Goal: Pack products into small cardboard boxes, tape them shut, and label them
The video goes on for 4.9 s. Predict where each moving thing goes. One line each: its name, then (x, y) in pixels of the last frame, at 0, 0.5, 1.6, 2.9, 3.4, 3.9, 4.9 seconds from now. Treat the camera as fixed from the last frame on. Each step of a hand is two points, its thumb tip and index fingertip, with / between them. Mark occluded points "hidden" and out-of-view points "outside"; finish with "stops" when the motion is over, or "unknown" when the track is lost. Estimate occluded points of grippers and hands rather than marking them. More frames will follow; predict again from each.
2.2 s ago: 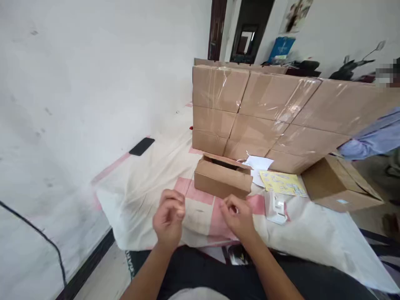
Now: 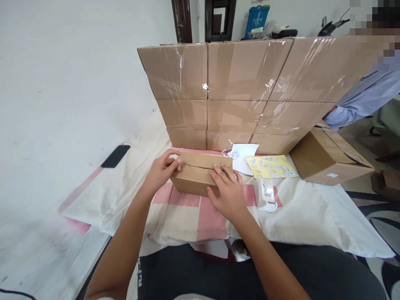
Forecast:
left hand: (181, 160)/(180, 158) (187, 160)/(187, 159) (184, 164)/(183, 156) (183, 157)/(182, 153) (184, 159)/(183, 163) (181, 157)/(179, 161) (180, 180)/(182, 169)

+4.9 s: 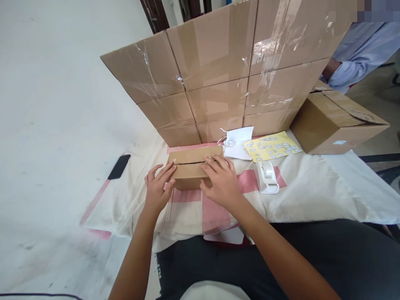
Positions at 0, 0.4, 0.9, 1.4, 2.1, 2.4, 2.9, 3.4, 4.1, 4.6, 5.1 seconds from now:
small white label sticker: hidden hidden hidden hidden (253, 157) (255, 152) (257, 153) (240, 149) (223, 162) (222, 169) (222, 171)
left hand: (174, 179)/(176, 167) (169, 171)/(173, 160) (170, 172)/(172, 163) (268, 213)/(255, 208) (256, 203)/(246, 204) (256, 204)/(246, 205) (256, 204)/(246, 205) (256, 204)/(247, 205) (254, 209)/(255, 208) (253, 215)/(255, 205) (223, 193)/(215, 178)
right hand: (204, 178)/(200, 168) (204, 178)/(200, 167) (205, 177)/(201, 168) (275, 147)/(271, 147) (253, 155)/(255, 154) (258, 154)/(260, 154) (259, 152)/(261, 155) (240, 147)/(240, 152) (227, 164)/(221, 164) (230, 184)/(219, 168) (229, 182)/(219, 177)

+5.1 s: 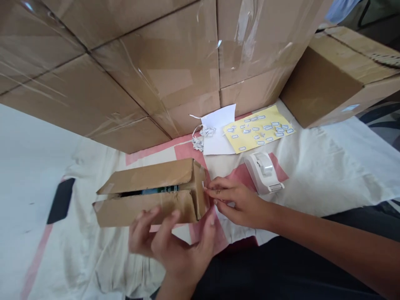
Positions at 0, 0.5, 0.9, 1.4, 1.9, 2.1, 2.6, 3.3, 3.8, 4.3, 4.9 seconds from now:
small brown cardboard box: (152, 193) (156, 201) (158, 204) (156, 225) (159, 208) (159, 210) (153, 213) (164, 222) hidden hidden (374, 114)
small white label sticker: (203, 185) (202, 193) (200, 185) (197, 174) hidden hidden hidden hidden hidden (196, 168) (196, 168)
left hand: (211, 220)/(193, 210) (201, 203)/(180, 220) (200, 210)/(176, 225) (149, 257)/(115, 227) (109, 198)/(114, 180) (99, 207)/(115, 183) (106, 212)/(119, 194) (125, 210)/(126, 203) (128, 232)/(107, 223) unknown
right hand: (217, 201)/(200, 198) (204, 196)/(192, 177) (208, 192)/(197, 180) (206, 190)/(182, 173) (201, 214)/(172, 205) (188, 261)/(168, 209) (185, 241)/(170, 206) (201, 233)/(182, 201) (241, 281)/(239, 252) unknown

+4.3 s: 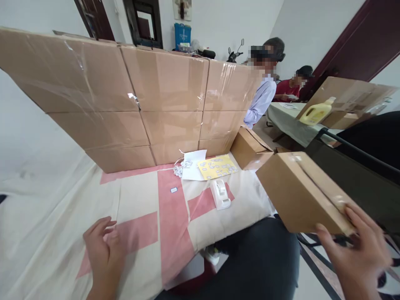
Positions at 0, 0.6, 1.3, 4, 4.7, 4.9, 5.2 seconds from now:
small brown cardboard box: (303, 192) (262, 163) (251, 152) stops
small brown cardboard box: hidden hidden hidden outside (98, 211) (132, 203) (148, 199)
red snack packet: hidden hidden (50, 141) outside outside outside (2, 282)
right hand: (313, 219)/(345, 207) (265, 178)/(275, 167) (240, 159)/(246, 150) outside (104, 214)/(92, 217) (155, 208)/(148, 212) (174, 206)/(176, 210)

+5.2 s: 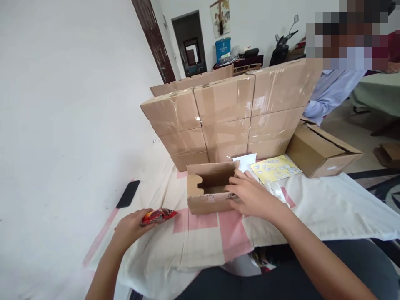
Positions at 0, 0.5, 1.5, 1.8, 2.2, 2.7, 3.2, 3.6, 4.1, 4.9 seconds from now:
small brown cardboard box: (212, 189) (224, 194) (216, 206) (216, 208) (216, 211) (218, 207) (221, 209) (218, 204) (222, 202) (224, 201)
red snack packet: (155, 217) (216, 183) (225, 199) (225, 199) (223, 201) (230, 207) (226, 211) (226, 211) hidden hidden
left hand: (155, 221)/(153, 213) (205, 198)/(194, 177) (219, 207)/(214, 205) (220, 208)/(215, 207) (220, 208)/(216, 205) (227, 200)/(221, 197) (205, 213)/(203, 215) (191, 207)/(192, 203) (188, 196)/(187, 185) (219, 213)/(216, 193)
right hand: (232, 197)/(234, 200) (246, 202)/(242, 204) (238, 209)/(233, 210) (239, 209)/(233, 211) (239, 211)/(235, 212) (243, 211)/(240, 214) (246, 220)/(241, 217) (243, 211)/(231, 199) (245, 189)/(241, 180) (241, 194)/(239, 174)

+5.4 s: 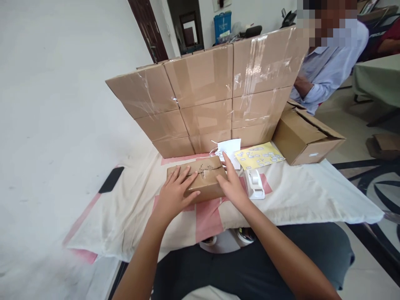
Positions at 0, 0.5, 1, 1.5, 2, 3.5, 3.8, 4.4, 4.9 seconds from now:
left hand: (198, 191)/(197, 172) (206, 190)/(207, 175) (220, 189)/(224, 185) (264, 197)/(262, 174) (261, 196)/(261, 173) (262, 196)/(260, 172) (263, 195)/(257, 169) (261, 194)/(256, 170) (260, 193)/(256, 170)
right hand: (218, 176)/(222, 153) (219, 177)/(220, 154) (259, 161)/(256, 157) (265, 178)/(262, 178) (260, 179)/(260, 190) (258, 180)/(267, 191) (257, 182)/(264, 192) (260, 187)/(267, 197) (258, 190)/(264, 203)

